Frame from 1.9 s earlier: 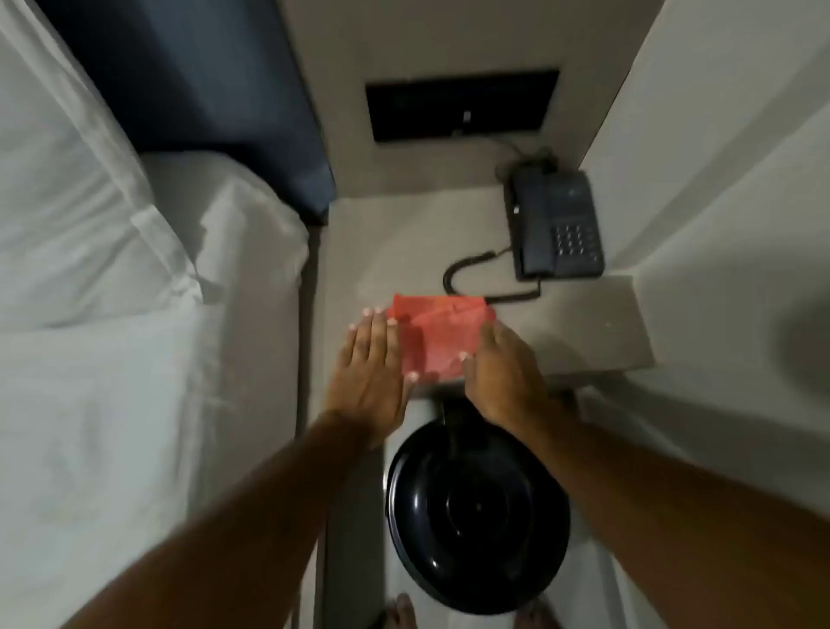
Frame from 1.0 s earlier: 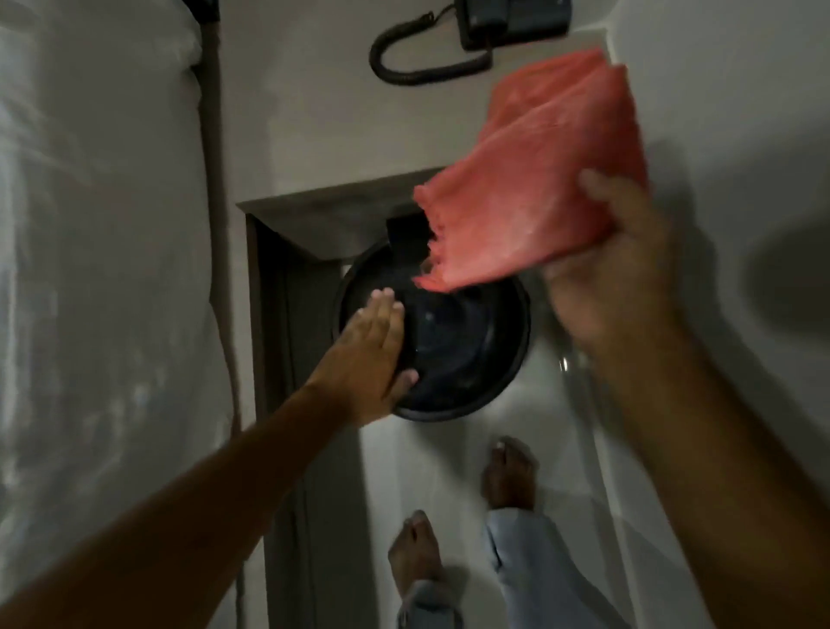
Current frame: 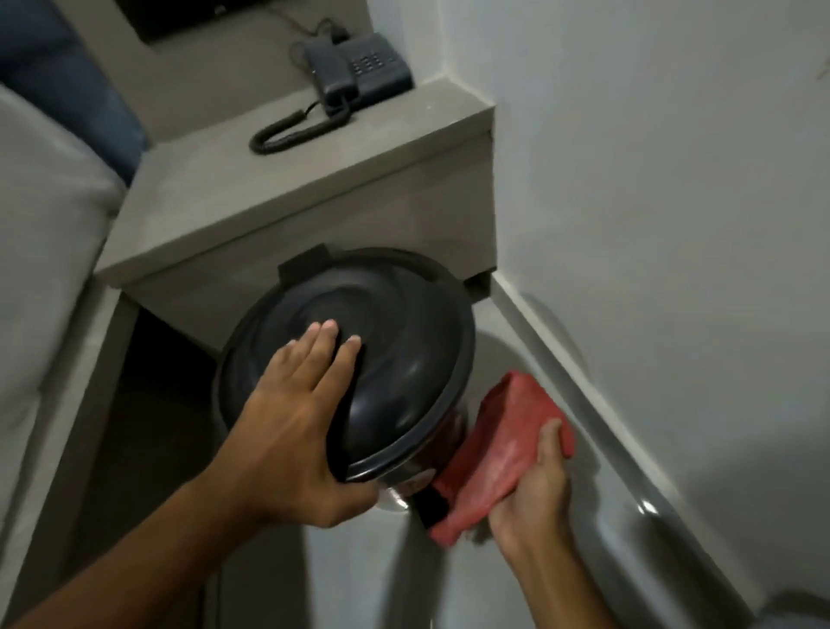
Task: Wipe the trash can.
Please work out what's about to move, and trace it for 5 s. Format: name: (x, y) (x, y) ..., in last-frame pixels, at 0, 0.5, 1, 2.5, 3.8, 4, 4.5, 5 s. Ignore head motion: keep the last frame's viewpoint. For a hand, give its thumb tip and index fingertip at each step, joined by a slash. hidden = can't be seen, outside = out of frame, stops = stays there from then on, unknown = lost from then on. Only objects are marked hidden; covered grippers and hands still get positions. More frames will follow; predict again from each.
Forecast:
red rag: (503, 447) (521, 462) (446, 450) (407, 417) (430, 462) (484, 471) (532, 470) (539, 476)
black pedal trash can: (357, 383) (360, 434) (332, 407) (376, 402) (392, 375) (375, 397) (384, 359) (385, 361)
left hand: (377, 483)/(354, 345) (255, 499)/(263, 342) (269, 422)/(248, 325) (330, 383)/(319, 314) (374, 368)/(337, 292) (380, 397)/(334, 310) (475, 411)/(396, 320) (301, 462)/(340, 329)
right hand: (558, 416)/(500, 409) (550, 421)/(515, 427) (373, 480)/(392, 407) (306, 402)/(353, 334) (336, 500)/(366, 418) (475, 443)/(505, 426) (592, 427)/(533, 425) (573, 424)/(539, 417)

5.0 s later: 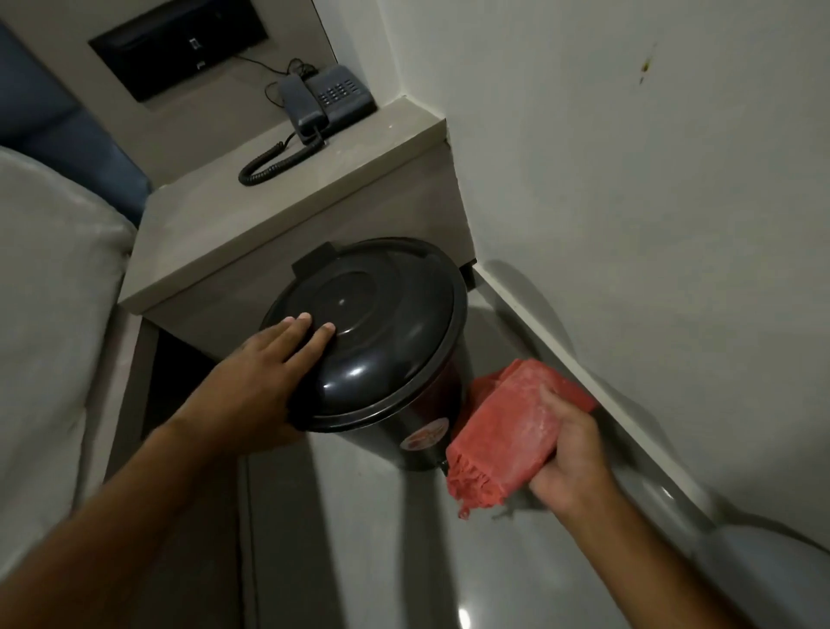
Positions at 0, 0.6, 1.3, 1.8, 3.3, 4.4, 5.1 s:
red rag: (515, 431) (526, 422) (442, 313) (405, 336) (434, 415) (488, 393) (493, 420)
black pedal trash can: (376, 350) (368, 363) (357, 365) (363, 374) (374, 358) (395, 349) (379, 352)
left hand: (307, 437)/(328, 321) (342, 451)/(347, 323) (314, 377)/(288, 290) (302, 360)/(288, 335) (304, 390)/(279, 358) (302, 442)/(293, 343) (376, 418)/(343, 309)
right hand: (538, 381)/(512, 382) (560, 380)/(528, 377) (391, 265)/(386, 260) (343, 377)/(333, 319) (369, 456)/(371, 397) (447, 366)/(478, 333) (505, 378)/(500, 366)

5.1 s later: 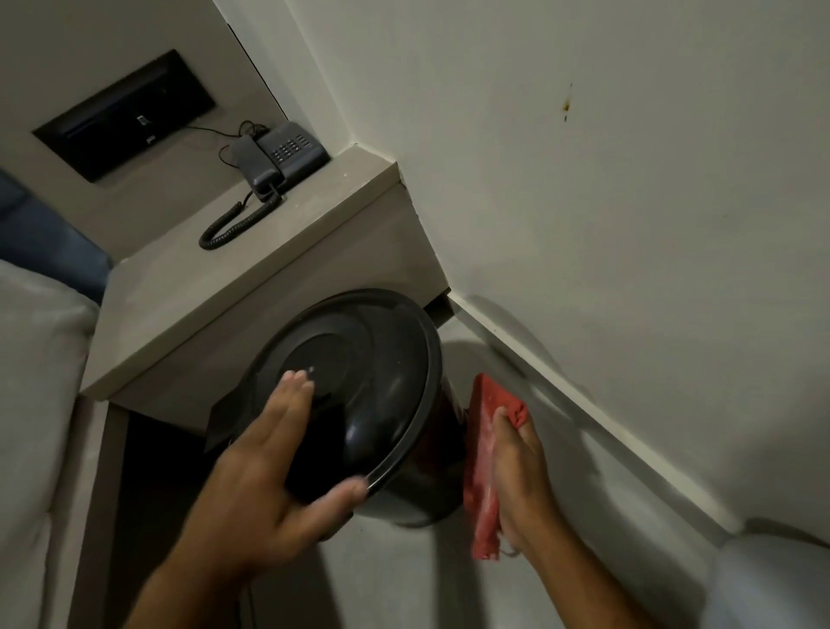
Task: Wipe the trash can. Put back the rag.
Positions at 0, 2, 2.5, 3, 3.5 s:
red rag: (488, 457) hidden (37, 225) hidden outside
black pedal trash can: (357, 409) (295, 434) outside stops
left hand: (360, 484)/(313, 371) (364, 538)/(281, 428) outside unknown

